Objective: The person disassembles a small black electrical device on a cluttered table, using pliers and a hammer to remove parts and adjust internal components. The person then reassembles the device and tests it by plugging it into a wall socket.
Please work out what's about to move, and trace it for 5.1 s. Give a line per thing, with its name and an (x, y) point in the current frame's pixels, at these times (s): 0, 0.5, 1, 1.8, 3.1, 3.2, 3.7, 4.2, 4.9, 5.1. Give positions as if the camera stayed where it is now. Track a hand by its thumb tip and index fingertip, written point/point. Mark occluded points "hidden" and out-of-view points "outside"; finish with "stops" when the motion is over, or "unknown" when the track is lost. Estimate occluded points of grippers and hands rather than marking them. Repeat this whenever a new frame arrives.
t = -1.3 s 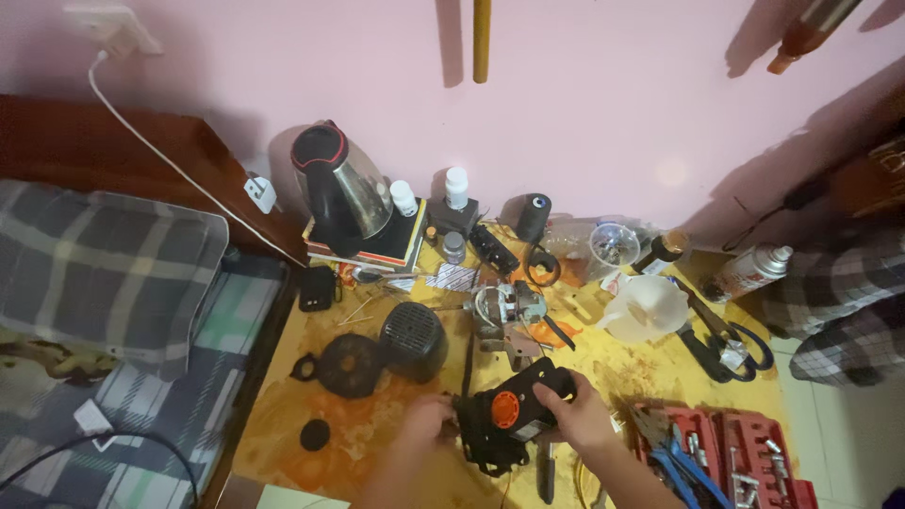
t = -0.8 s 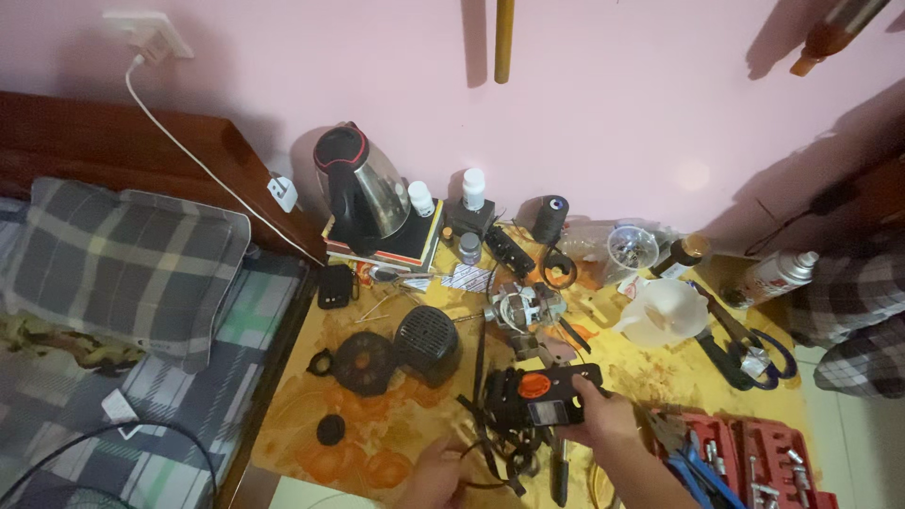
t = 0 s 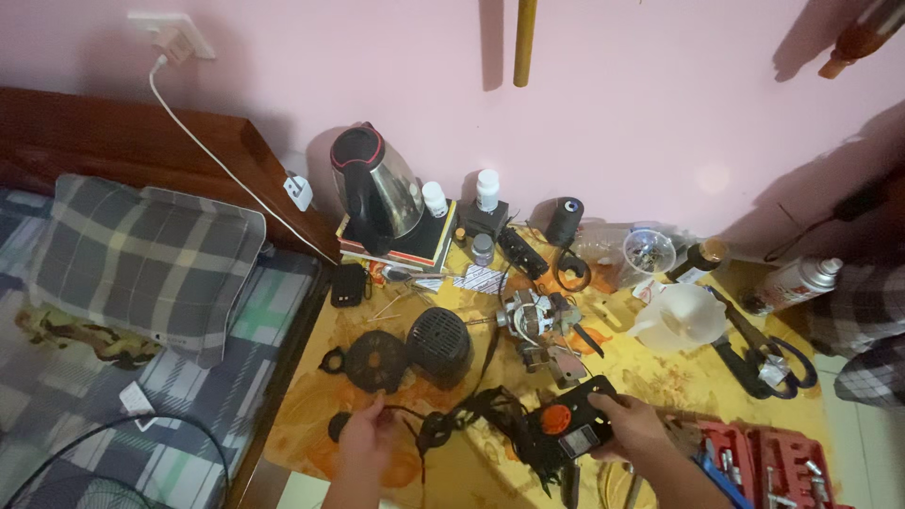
black device housing with orange dial: (566, 424) (562, 403) (560, 398) (562, 390) (570, 381) (571, 382) (561, 390) (564, 386) (562, 395) (562, 406)
black power cord: (460, 417) (455, 424) (512, 418) (462, 425) (420, 462) (417, 462) (426, 433) (450, 427) (431, 432) (457, 421)
left hand: (377, 397)/(383, 402) (371, 413)/(366, 431) (501, 409)/(507, 397) (458, 381)/(444, 387) (384, 463)/(373, 468) (375, 461)/(351, 464) (525, 393)/(519, 353) (489, 463)/(476, 466) (499, 426)/(484, 412) (474, 373)/(472, 383)
right hand: (595, 396)/(601, 408) (599, 388)/(598, 406) (591, 383)/(600, 388) (603, 369)/(590, 383) (613, 369)/(602, 379) (614, 371)/(600, 378) (601, 376)/(599, 388) (607, 376)/(597, 387) (608, 377)/(592, 398) (602, 379)/(590, 393)

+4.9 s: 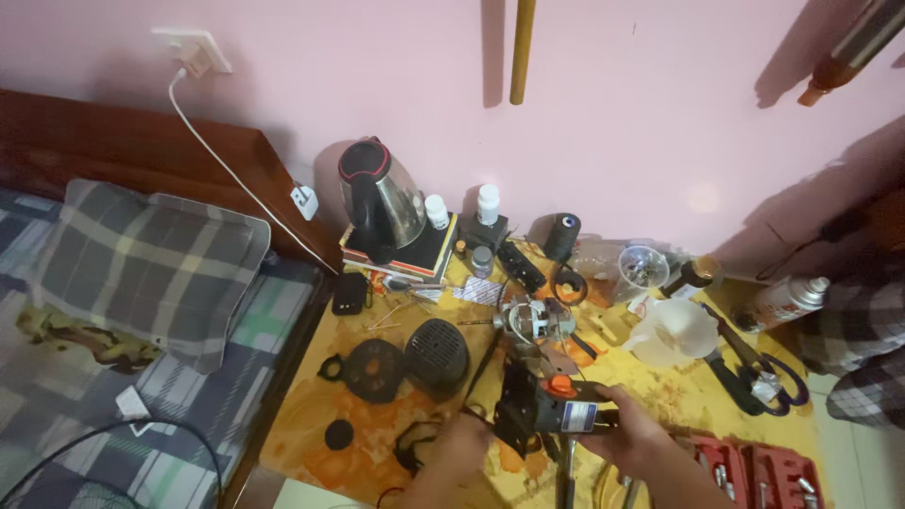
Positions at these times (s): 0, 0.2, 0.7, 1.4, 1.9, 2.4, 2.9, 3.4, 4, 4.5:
black device housing with orange dial: (554, 404) (554, 415) (550, 418) (556, 416) (549, 428) (553, 433) (555, 426) (551, 429) (514, 447) (515, 462)
black power cord: (424, 441) (452, 429) (468, 401) (477, 388) (493, 388) (478, 435) (440, 457) (475, 434) stops
left hand: (492, 435)/(477, 421) (468, 381)/(466, 391) (476, 351)/(480, 358) (482, 356)/(481, 355) (481, 353)/(485, 357) (469, 398)/(476, 395) outside/(451, 494) (497, 421)/(486, 423) (470, 472)/(472, 454) (475, 485)/(471, 466)
right hand: (599, 387)/(584, 408) (594, 389)/(582, 403) (588, 387)/(581, 407) (599, 388)/(584, 402) (587, 394)/(577, 409) (583, 401)/(585, 389) (591, 389)/(585, 385) (588, 391)/(576, 384) (545, 407)/(541, 396) (594, 451)/(594, 453)

